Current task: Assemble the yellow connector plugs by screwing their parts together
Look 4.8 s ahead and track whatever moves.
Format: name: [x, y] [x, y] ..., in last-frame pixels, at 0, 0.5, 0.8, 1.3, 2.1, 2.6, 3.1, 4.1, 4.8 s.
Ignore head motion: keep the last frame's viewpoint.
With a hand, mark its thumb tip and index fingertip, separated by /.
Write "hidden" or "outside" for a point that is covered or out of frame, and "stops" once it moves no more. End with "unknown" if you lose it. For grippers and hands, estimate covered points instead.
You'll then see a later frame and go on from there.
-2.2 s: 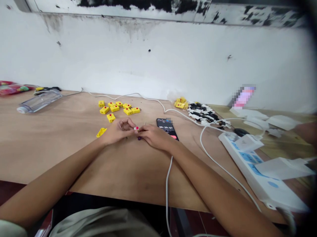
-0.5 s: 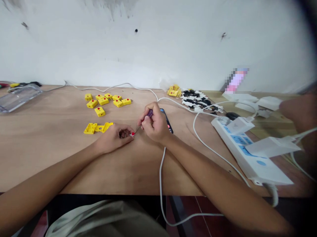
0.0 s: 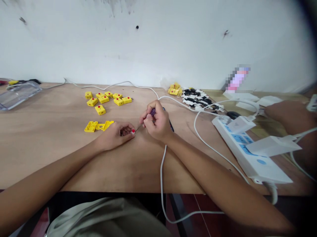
purple-handled screwdriver: [149, 117] [149, 117] [150, 116] [147, 116] [140, 123] [152, 123] [144, 121] [144, 123] [139, 131]
right hand: [145, 117]/[147, 114] [145, 118]/[148, 115] [146, 117]/[148, 114] [142, 120]/[145, 116] [134, 128]/[134, 123] [142, 125]/[145, 127] [135, 129]/[138, 130] [142, 122]/[137, 123] [143, 127]/[136, 129]

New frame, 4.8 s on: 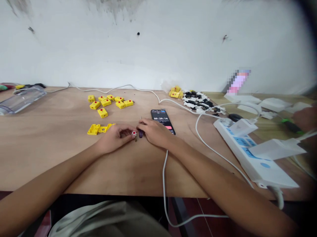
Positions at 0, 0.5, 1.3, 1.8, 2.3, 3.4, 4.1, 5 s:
small white plastic insert: [134, 134] [117, 120] [119, 123] [122, 126] stops
small red button: [134, 133] [117, 119] [117, 124] [118, 128] [119, 133] stops
left hand: [137, 136]/[138, 134] [120, 122]/[119, 120] [119, 123]/[120, 121] [122, 127]/[123, 125] [117, 129]/[118, 129] [120, 134]/[127, 128] [117, 131]/[125, 123] [124, 131]/[129, 129]
right hand: [145, 129]/[138, 131] [143, 129]/[134, 130] [138, 136]/[135, 139] [137, 135]/[135, 138] [136, 136]/[136, 138] [135, 136]/[133, 139] [125, 130]/[126, 132] [131, 138]/[131, 136]

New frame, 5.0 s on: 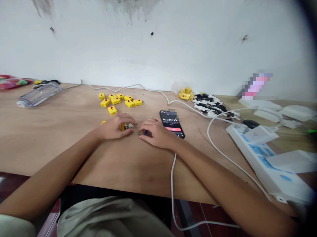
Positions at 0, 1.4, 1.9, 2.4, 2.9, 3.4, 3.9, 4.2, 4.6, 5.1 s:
left hand: [134, 130]/[138, 127] [134, 120]/[127, 129] [128, 121]/[120, 127] [129, 122]/[127, 123] [124, 122]/[129, 118] [128, 132]/[132, 120] [117, 113]/[117, 109] [106, 110]/[108, 107] [110, 119]/[113, 106] [106, 130]/[106, 104]
right hand: [139, 137]/[140, 134] [133, 127]/[135, 123] [134, 130]/[134, 126] [135, 132]/[134, 129] [137, 130]/[133, 131] [139, 128]/[133, 127] [138, 130]/[134, 130] [136, 131]/[131, 133] [137, 129]/[133, 130] [137, 130]/[133, 130]

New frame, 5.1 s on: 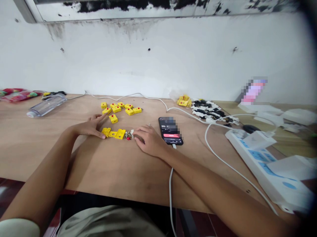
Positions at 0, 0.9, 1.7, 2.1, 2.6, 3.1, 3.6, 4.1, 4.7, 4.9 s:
purple-handled screwdriver: hidden hidden [145, 139] [141, 130] [150, 124] [155, 129] [148, 133] [150, 134] [145, 132] [146, 131]
yellow connector plug with red button: [113, 118] [113, 118] [117, 118] [126, 137] [130, 148] [135, 150] [134, 152] [136, 153] stops
left hand: [107, 138]/[107, 113] [106, 120]/[107, 114] [118, 123]/[119, 112] [123, 143]/[129, 133] [126, 156]/[133, 142] [133, 164]/[142, 149] [140, 163]/[142, 150] [143, 165]/[144, 154] stops
right hand: [136, 137]/[132, 137] [136, 137]/[132, 138] [148, 136]/[143, 139] [145, 130]/[141, 129] [149, 129]/[144, 123] [150, 128]/[150, 129] [143, 133]/[144, 135] [147, 131]/[148, 135] [135, 135]/[142, 135] [139, 132]/[142, 133]

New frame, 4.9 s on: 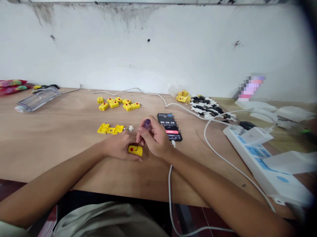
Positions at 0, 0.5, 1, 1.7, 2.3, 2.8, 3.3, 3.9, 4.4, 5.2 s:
purple-handled screwdriver: [146, 128] [146, 128] [149, 131] [151, 136] [150, 134] [149, 133] [146, 132] [142, 129] [140, 129] hidden
right hand: [139, 128]/[141, 130] [143, 129]/[142, 131] [142, 129]/[144, 138] [146, 131]/[146, 140] [143, 131]/[143, 139] [141, 133]/[142, 141] [137, 130]/[139, 138] [132, 130]/[137, 135] [131, 135]/[138, 140] [132, 135]/[148, 136]

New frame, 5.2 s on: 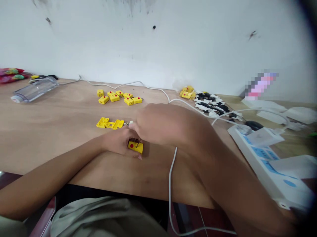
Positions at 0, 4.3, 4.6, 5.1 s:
left hand: [141, 159]/[143, 145] [137, 147]/[138, 146] [133, 136]/[129, 136] [123, 138]/[127, 141]

